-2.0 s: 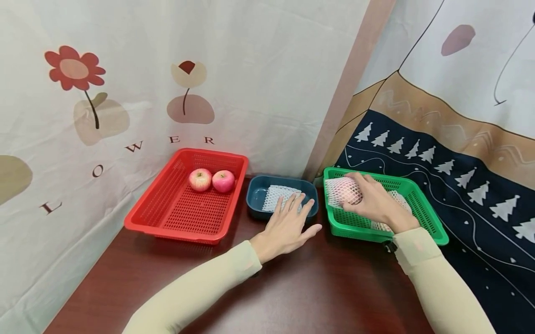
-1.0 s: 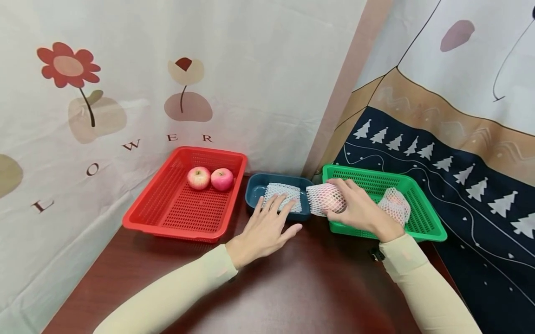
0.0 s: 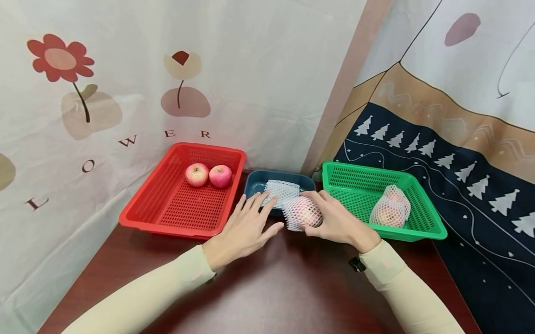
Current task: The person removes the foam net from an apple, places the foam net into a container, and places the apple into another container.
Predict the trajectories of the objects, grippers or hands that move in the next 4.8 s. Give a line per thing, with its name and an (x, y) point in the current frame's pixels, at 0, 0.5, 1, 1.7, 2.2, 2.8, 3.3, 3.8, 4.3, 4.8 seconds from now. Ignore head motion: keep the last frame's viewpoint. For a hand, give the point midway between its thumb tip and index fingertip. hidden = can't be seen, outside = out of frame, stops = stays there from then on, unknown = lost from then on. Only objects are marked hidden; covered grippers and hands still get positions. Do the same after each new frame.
red-yellow apple: (308, 213) (296, 225) (289, 238) (288, 240) (286, 240) (287, 240) (290, 234) (289, 233) stops
white foam net: (302, 213) (290, 225) (285, 238) (283, 240) (282, 241) (282, 240) (285, 234) stops
left hand: (273, 212) (268, 217) (267, 225) (264, 229) (259, 232) (254, 235) (256, 239) (264, 233) (270, 232) (271, 236)
right hand: (293, 211) (284, 222) (279, 235) (273, 237) (273, 240) (276, 240) (277, 235) stops

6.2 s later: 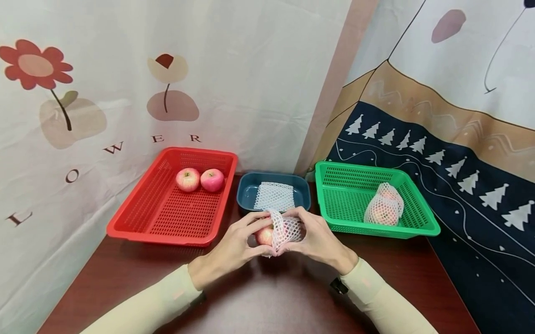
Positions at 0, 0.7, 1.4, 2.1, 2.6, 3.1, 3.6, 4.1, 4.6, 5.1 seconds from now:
red-yellow apple: (269, 235) (266, 232) (259, 230) (255, 226) (254, 227) (253, 228) (251, 226) (251, 224) (251, 223) (250, 219)
white foam net: (284, 232) (285, 229) (286, 225) (291, 217) (293, 205) (284, 185) (275, 186) (273, 193) (274, 195) (278, 197)
left hand: (268, 238) (268, 237) (262, 232) (257, 228) (256, 229) (255, 229) (253, 228) (253, 226) (254, 225) (253, 221)
right hand: (274, 235) (282, 236) (285, 224) (293, 214) (289, 196) (286, 179) (279, 182) (274, 196) (264, 206) (265, 206)

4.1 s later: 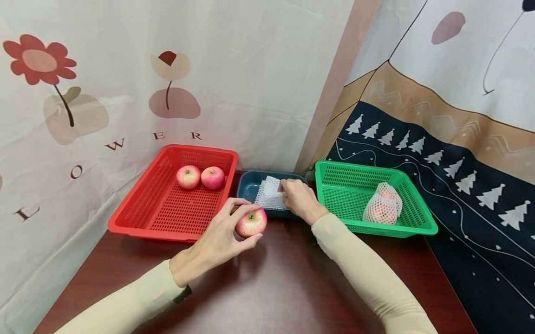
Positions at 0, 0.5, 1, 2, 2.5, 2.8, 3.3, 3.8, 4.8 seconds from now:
red-yellow apple: (251, 221) (251, 220) (251, 216) (243, 204) (232, 195) (225, 188) (214, 181) (204, 177) (197, 184)
left hand: (253, 223) (254, 222) (253, 218) (245, 205) (233, 195) (224, 188) (213, 181) (202, 175) (194, 183)
right hand: (274, 194) (264, 204) (265, 204) (271, 198) (277, 197) (283, 197) (294, 196) (305, 192) (322, 188)

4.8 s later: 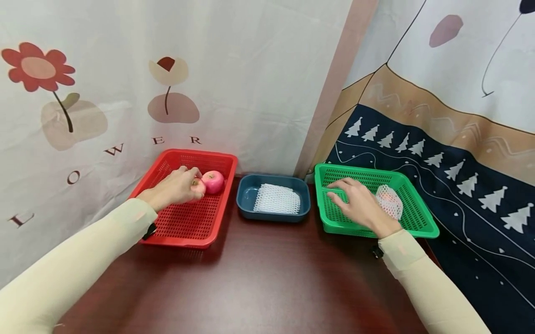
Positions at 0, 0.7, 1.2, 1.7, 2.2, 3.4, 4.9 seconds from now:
left hand: (193, 187) (194, 194) (198, 190) (213, 186) (240, 190) (295, 209) (326, 207)
right hand: (322, 191) (328, 189) (333, 187) (341, 184) (356, 180) (366, 216) (371, 216)

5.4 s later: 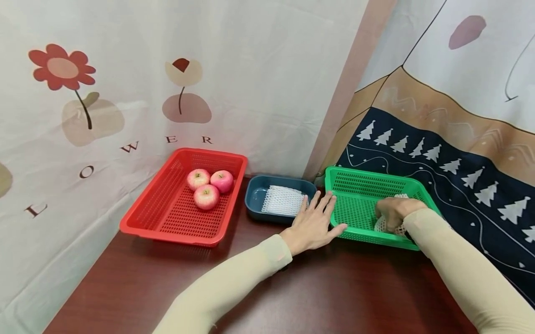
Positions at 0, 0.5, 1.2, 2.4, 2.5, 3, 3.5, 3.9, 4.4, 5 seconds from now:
red-yellow apple: (387, 219) (384, 219) (369, 214) (361, 204) (361, 203) (357, 199) (355, 198) (352, 198) (340, 200) (320, 206)
white foam net: (383, 219) (379, 219) (367, 214) (358, 205) (358, 204) (353, 199) (351, 198) (348, 198) (335, 199) (317, 206)

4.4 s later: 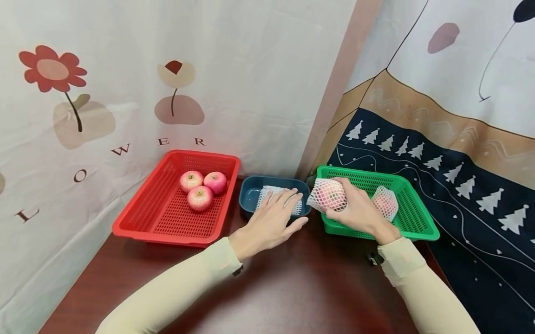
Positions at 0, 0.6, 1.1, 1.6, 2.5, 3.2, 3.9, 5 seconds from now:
red-yellow apple: (332, 197) (313, 203) (301, 209) (288, 215) (280, 221) (274, 223) (267, 220) (263, 220)
white foam net: (327, 196) (310, 203) (297, 209) (284, 215) (281, 221) (282, 224) (280, 220) (285, 220)
left hand: (297, 208) (280, 204) (266, 207) (261, 214) (265, 220) (269, 226) (265, 223) (261, 222)
right hand: (322, 193) (302, 201) (288, 207) (276, 212) (271, 218) (269, 225) (272, 222) (281, 217)

